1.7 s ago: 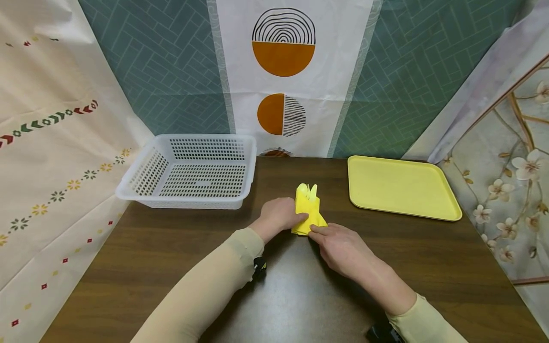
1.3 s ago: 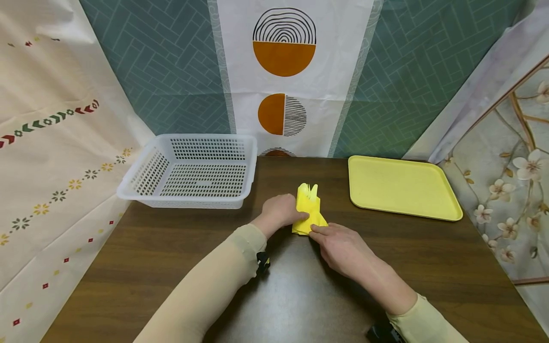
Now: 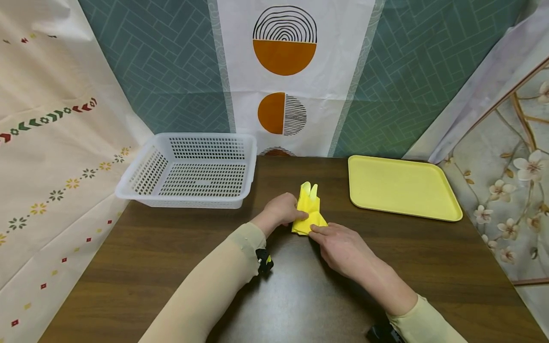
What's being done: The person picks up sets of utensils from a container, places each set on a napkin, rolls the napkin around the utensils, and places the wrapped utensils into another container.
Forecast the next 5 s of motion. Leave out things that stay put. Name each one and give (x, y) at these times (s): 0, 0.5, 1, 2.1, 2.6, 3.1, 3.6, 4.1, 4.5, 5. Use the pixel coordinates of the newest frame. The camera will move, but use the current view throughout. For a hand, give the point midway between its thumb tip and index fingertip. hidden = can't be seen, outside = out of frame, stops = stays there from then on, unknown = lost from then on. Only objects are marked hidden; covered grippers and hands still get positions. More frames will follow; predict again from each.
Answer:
yellow napkin-wrapped utensil bundle: (308, 210) (308, 210) (309, 208) (310, 207) (308, 207) (308, 203) (303, 191) (302, 184) (293, 177) (294, 181)
left hand: (299, 218) (301, 218) (303, 214) (304, 216) (305, 218) (305, 214) (304, 200) (306, 193) (301, 187) unknown
right hand: (312, 241) (312, 241) (313, 241) (312, 242) (311, 242) (309, 239) (311, 227) (313, 215) (306, 204) (309, 201)

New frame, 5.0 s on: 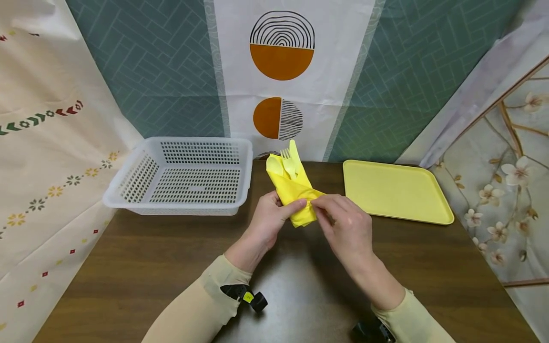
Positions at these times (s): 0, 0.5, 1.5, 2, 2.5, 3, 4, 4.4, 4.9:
yellow napkin-wrapped utensil bundle: (293, 187) (293, 185) (294, 184) (293, 183) (291, 182) (290, 182) (288, 183) (287, 183) (279, 180)

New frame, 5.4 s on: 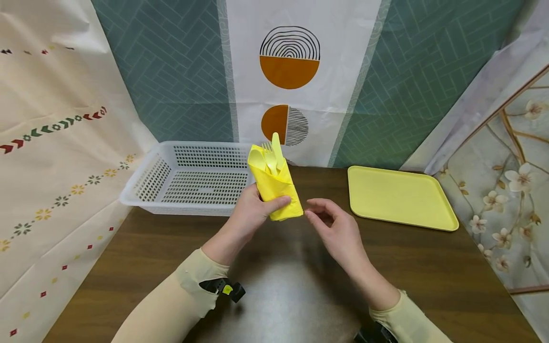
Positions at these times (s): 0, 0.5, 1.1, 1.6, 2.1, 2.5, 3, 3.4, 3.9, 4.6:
yellow napkin-wrapped utensil bundle: (274, 180) (266, 178) (249, 178) (235, 174) (225, 169) (221, 165) (224, 168) (229, 173) (233, 177) (233, 182)
left hand: (284, 191) (274, 191) (257, 190) (242, 188) (232, 181) (226, 178) (227, 181) (230, 185) (232, 189) (229, 194)
right hand: (304, 210) (295, 212) (276, 210) (257, 212) (249, 211) stops

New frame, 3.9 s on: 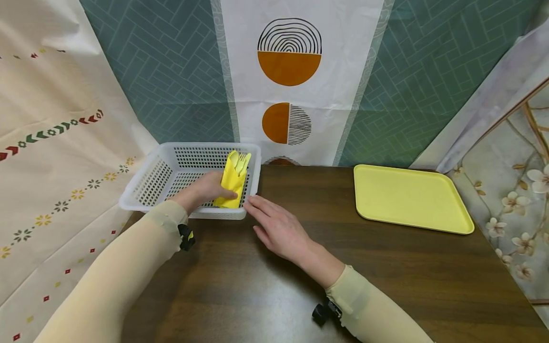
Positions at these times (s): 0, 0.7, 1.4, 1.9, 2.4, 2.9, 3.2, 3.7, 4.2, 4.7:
yellow napkin-wrapped utensil bundle: (233, 179) (233, 184) (234, 186) stops
left hand: (232, 191) (229, 196) (230, 198) (230, 198) (229, 199) (226, 196) (228, 199) stops

